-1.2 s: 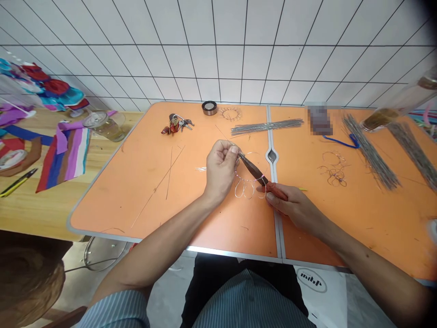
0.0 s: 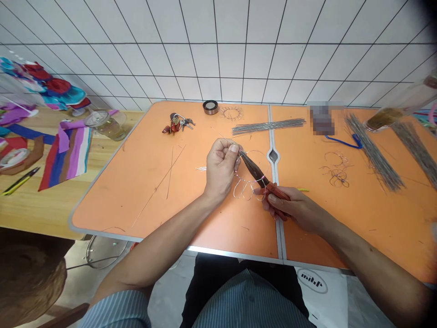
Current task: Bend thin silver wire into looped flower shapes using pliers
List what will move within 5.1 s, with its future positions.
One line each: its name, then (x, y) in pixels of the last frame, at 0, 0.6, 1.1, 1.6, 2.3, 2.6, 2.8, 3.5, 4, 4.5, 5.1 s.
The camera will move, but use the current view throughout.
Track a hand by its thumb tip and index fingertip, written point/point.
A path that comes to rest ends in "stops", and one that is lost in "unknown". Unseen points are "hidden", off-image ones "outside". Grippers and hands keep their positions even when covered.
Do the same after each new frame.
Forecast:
red-handled pliers: (264, 181) (262, 178) (263, 179) (269, 184) (271, 150) (272, 151) (272, 151) (267, 154) (275, 151) stops
looped silver wire flower: (247, 177) (245, 174) (245, 175) (236, 168) (258, 190) (258, 192) (259, 191) (258, 193) (261, 192) stops
left hand: (242, 141)/(236, 150) (238, 135)/(233, 147) (240, 138)/(236, 148) (230, 132)/(227, 144) (264, 160)/(258, 168) (262, 160)/(257, 171) (261, 156)/(258, 171) (259, 159)/(256, 169) (259, 157)/(257, 166) (260, 154)/(255, 162) (263, 156)/(257, 163)
right hand: (265, 195)/(258, 200) (264, 194)/(266, 202) (265, 194)/(271, 206) (273, 198)/(273, 201) (259, 172)/(263, 163) (260, 171)/(264, 162) (261, 172)/(263, 163) (260, 177)/(261, 166) (264, 172)/(265, 163) stops

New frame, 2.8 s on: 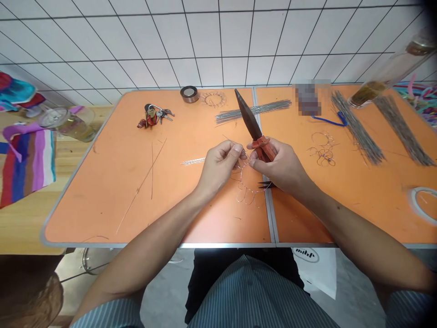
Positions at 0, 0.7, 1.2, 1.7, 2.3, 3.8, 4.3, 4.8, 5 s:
red-handled pliers: (257, 136) (252, 140) (260, 136) (259, 137) (261, 134) (257, 136) (260, 135) (260, 134) (268, 130)
looped silver wire flower: (247, 179) (246, 182) (249, 180) (249, 180) (250, 179) (247, 180) (248, 177) (247, 174) (241, 170)
left hand: (245, 142)/(244, 158) (244, 146)/(242, 157) (244, 144)/(242, 153) (243, 140)/(240, 150) (246, 142)/(242, 150) (245, 142)/(240, 148) (252, 149)/(243, 154) (247, 142)/(239, 154) (238, 136)/(232, 147)
right hand: (248, 159)/(249, 149) (247, 164)/(247, 153) (251, 159)/(251, 149) (251, 159)/(250, 149) (250, 158)/(251, 146) (245, 159)/(248, 150) (248, 159)/(251, 147) (248, 153)/(250, 147) (261, 139)/(254, 145)

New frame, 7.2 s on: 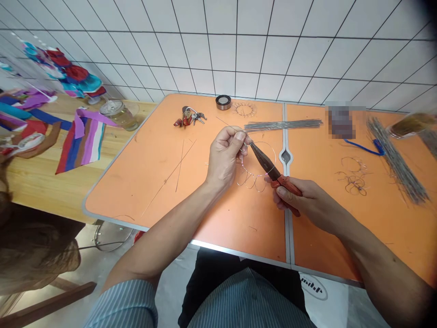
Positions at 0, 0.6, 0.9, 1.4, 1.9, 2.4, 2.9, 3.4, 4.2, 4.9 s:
red-handled pliers: (274, 174) (275, 176) (275, 176) (276, 176) (276, 176) (308, 186) (336, 195) (394, 239) stops
looped silver wire flower: (253, 167) (253, 168) (253, 168) (254, 168) (252, 168) (253, 165) (253, 192) (262, 201) (265, 203) (267, 205)
left hand: (249, 129)/(243, 138) (249, 129)/(242, 138) (250, 127)/(242, 139) (249, 128)/(242, 140) (249, 128)/(242, 139) (249, 128)/(244, 140) (281, 166)/(273, 171) (285, 182)/(277, 173) (281, 188)/(276, 193) (291, 189)/(278, 192)
right hand: (272, 187)/(276, 198) (273, 187)/(272, 194) (273, 187)/(270, 193) (273, 187)/(271, 192) (273, 185)/(273, 193) (307, 199)/(309, 195) (316, 187)/(313, 182) (281, 164)/(287, 165) (283, 170)/(287, 173) (283, 165)/(291, 167)

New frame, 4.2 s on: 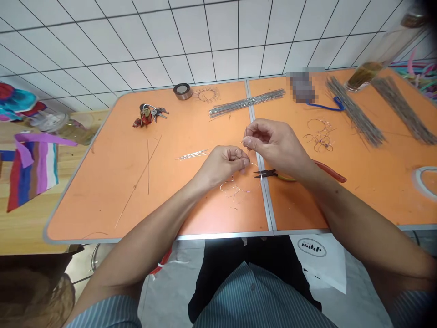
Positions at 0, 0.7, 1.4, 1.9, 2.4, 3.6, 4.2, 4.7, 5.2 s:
looped silver wire flower: (236, 179) (237, 180) (236, 177) (233, 179) (234, 174) (235, 171) (234, 164) (238, 163) (238, 164)
left hand: (250, 161)/(247, 167) (257, 159)/(247, 165) (250, 150)/(247, 159) (249, 155)/(246, 163) (245, 149)/(244, 156) (244, 143)/(240, 150) (234, 130)/(231, 140) (235, 131)/(231, 137) (231, 134)/(230, 134)
right hand: (245, 141)/(249, 143) (241, 135)/(252, 136) (258, 131)/(245, 128) (256, 139)/(248, 150) (251, 142)/(249, 149) (242, 146)/(245, 148) (239, 150)/(238, 142) (240, 150)/(238, 142) (243, 151)/(238, 145)

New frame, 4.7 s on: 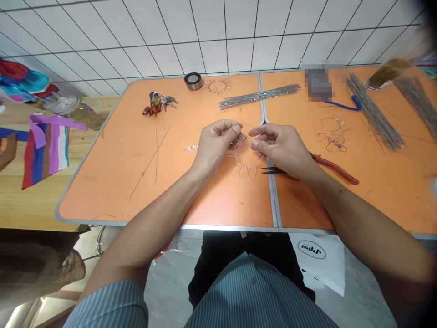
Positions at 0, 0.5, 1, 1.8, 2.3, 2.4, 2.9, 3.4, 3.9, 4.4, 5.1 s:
looped silver wire flower: (247, 158) (247, 158) (248, 157) (249, 159) (245, 165) (246, 166) stops
left hand: (248, 123)/(242, 130) (243, 127)/(241, 127) (245, 126)/(243, 127) (246, 128)/(244, 130) (248, 140)/(251, 141) (251, 141)/(253, 143) (255, 141)/(251, 139) (257, 141)/(251, 139) (257, 141)/(251, 141) (259, 144)/(253, 143) (257, 141)/(253, 142)
right hand: (251, 144)/(248, 136) (253, 146)/(248, 139) (253, 145)/(248, 139) (253, 146)/(245, 145) (254, 140)/(251, 144) (254, 143)/(253, 146) (252, 144)/(259, 144) stops

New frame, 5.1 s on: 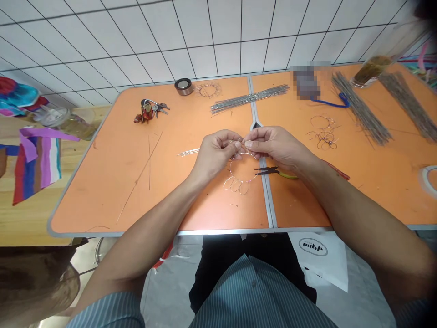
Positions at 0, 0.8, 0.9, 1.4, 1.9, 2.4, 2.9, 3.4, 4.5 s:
looped silver wire flower: (241, 169) (243, 169) (242, 169) (241, 169) (240, 168) (236, 175) (236, 173) (232, 169) (226, 166)
small yellow-handled pliers: (274, 170) (274, 170) (274, 170) (274, 170) (274, 170) (274, 170) (274, 170) (274, 170) (258, 146)
left hand: (247, 143)/(243, 144) (246, 143)/(243, 142) (246, 142)/(244, 138) (248, 138)/(244, 142) (244, 138)/(242, 143) (250, 141)/(243, 146) (250, 141)/(239, 145) (242, 140)/(235, 144) (234, 134)/(230, 141)
right hand: (239, 147)/(247, 145) (239, 146)/(246, 147) (238, 146)/(246, 146) (240, 148)/(245, 146) (239, 149)/(245, 148) (239, 154)/(249, 155) (235, 152)/(247, 155) (282, 171)/(274, 164) (260, 152)/(260, 153)

